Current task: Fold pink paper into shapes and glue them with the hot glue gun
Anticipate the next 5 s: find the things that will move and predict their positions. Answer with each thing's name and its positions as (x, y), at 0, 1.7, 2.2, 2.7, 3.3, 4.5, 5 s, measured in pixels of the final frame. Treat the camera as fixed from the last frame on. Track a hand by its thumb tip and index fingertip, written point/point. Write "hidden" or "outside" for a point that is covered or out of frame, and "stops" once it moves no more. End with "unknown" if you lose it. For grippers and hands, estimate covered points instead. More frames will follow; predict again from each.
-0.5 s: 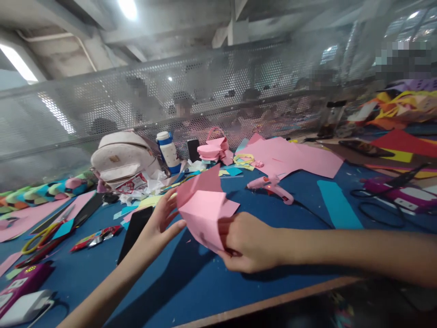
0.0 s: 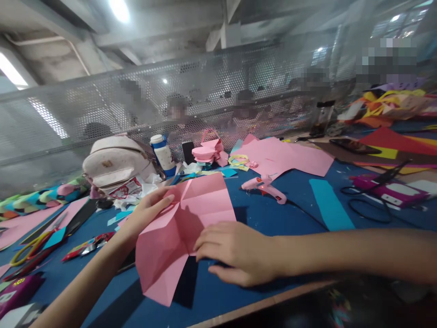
creased pink paper sheet: (186, 230) (189, 225) (198, 203) (202, 201) (187, 185) (192, 198) (192, 198)
right hand: (211, 273)/(198, 262) (228, 206)/(220, 199) (224, 211)/(219, 203) (221, 208)/(214, 203) (214, 214)/(208, 193) (220, 222)/(211, 212) unknown

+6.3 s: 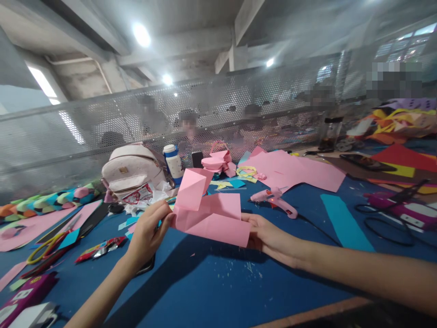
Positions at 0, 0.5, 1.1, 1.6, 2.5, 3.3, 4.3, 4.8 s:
creased pink paper sheet: (208, 210) (207, 210) (207, 210) (207, 209) (210, 209) (205, 214) (229, 241) (227, 243)
left hand: (171, 213)/(167, 226) (170, 214)/(163, 229) (168, 216)/(167, 226) (170, 215)/(169, 224) (169, 214)/(172, 219) (169, 216)/(168, 228) (189, 220)/(192, 229) (194, 230)/(204, 228)
right hand: (231, 230)/(222, 219) (232, 233)/(223, 219) (233, 234)/(224, 222) (234, 234)/(227, 224) (235, 232)/(229, 222) (235, 228)/(227, 212) (215, 241)/(213, 248) (213, 239)/(213, 248)

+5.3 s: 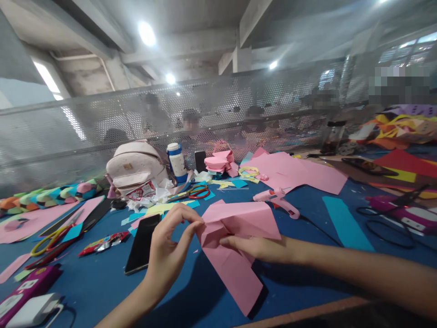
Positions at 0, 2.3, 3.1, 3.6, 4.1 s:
left hand: (199, 220)/(201, 229) (190, 210)/(189, 217) (186, 238)/(182, 243) unknown
right hand: (217, 241)/(210, 242) (221, 240)/(211, 244) (223, 233)/(217, 235) (219, 229)/(210, 228) (215, 237)/(221, 244)

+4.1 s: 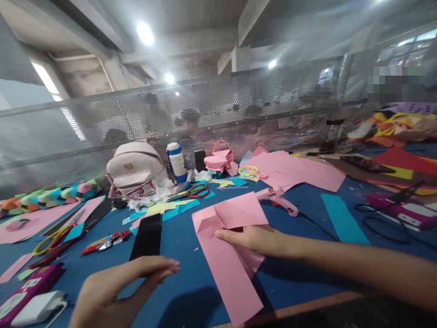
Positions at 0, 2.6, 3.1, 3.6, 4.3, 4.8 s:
creased pink paper sheet: (229, 242) (224, 245) (209, 236) (208, 239) (208, 247) (207, 239)
left hand: (166, 274)/(172, 267) (187, 236)/(187, 192) (193, 204)/(199, 203) (193, 205)/(195, 211) (186, 204)/(177, 190) (217, 220)/(213, 219)
right hand: (215, 233)/(221, 241) (202, 210)/(207, 233) (233, 190)/(221, 196) (245, 225)/(230, 214) (231, 233)/(237, 229) (222, 228)/(231, 226)

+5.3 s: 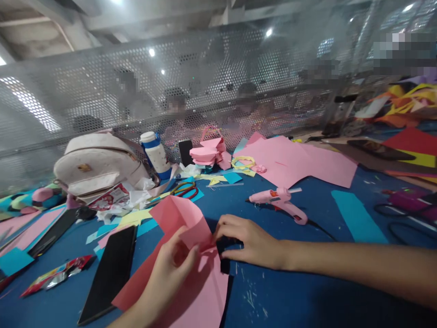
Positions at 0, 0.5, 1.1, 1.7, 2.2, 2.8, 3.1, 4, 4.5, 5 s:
creased pink paper sheet: (188, 257) (181, 245) (183, 244) (196, 256) (190, 255) (202, 234) (205, 238) (196, 228) (193, 231) (201, 203)
left hand: (199, 242)/(200, 241) (204, 249)/(204, 263) (178, 231)/(201, 224) (195, 229)/(215, 246) outside/(173, 263) (175, 231)/(177, 233) (208, 218)/(209, 217) (197, 225)/(197, 144) (181, 230)/(179, 226) (192, 229)/(190, 192)
right hand: (221, 257)/(214, 245) (215, 247)/(216, 244) (210, 236)/(212, 225) (218, 247)/(202, 209) (222, 233)/(232, 217) (223, 243)/(226, 231) (235, 240)/(233, 236) (215, 256)/(234, 254) (219, 258)/(244, 256) (214, 240)/(233, 243)

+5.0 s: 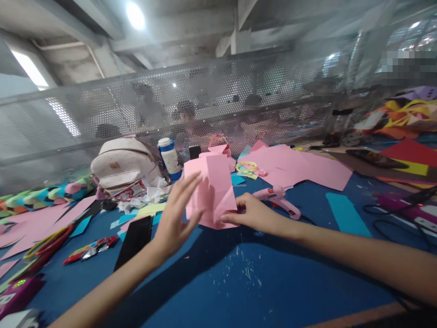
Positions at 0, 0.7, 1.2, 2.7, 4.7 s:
creased pink paper sheet: (210, 191) (219, 210) (215, 235) (219, 245) (198, 251)
left hand: (205, 205)/(205, 177) (201, 221)/(200, 195) (194, 220)/(199, 207) (202, 240)/(200, 201) (173, 217)/(184, 210)
right hand: (220, 218)/(235, 223) (200, 204)/(199, 199) (196, 208)/(199, 216) (210, 214)/(204, 216) (222, 196)/(221, 204)

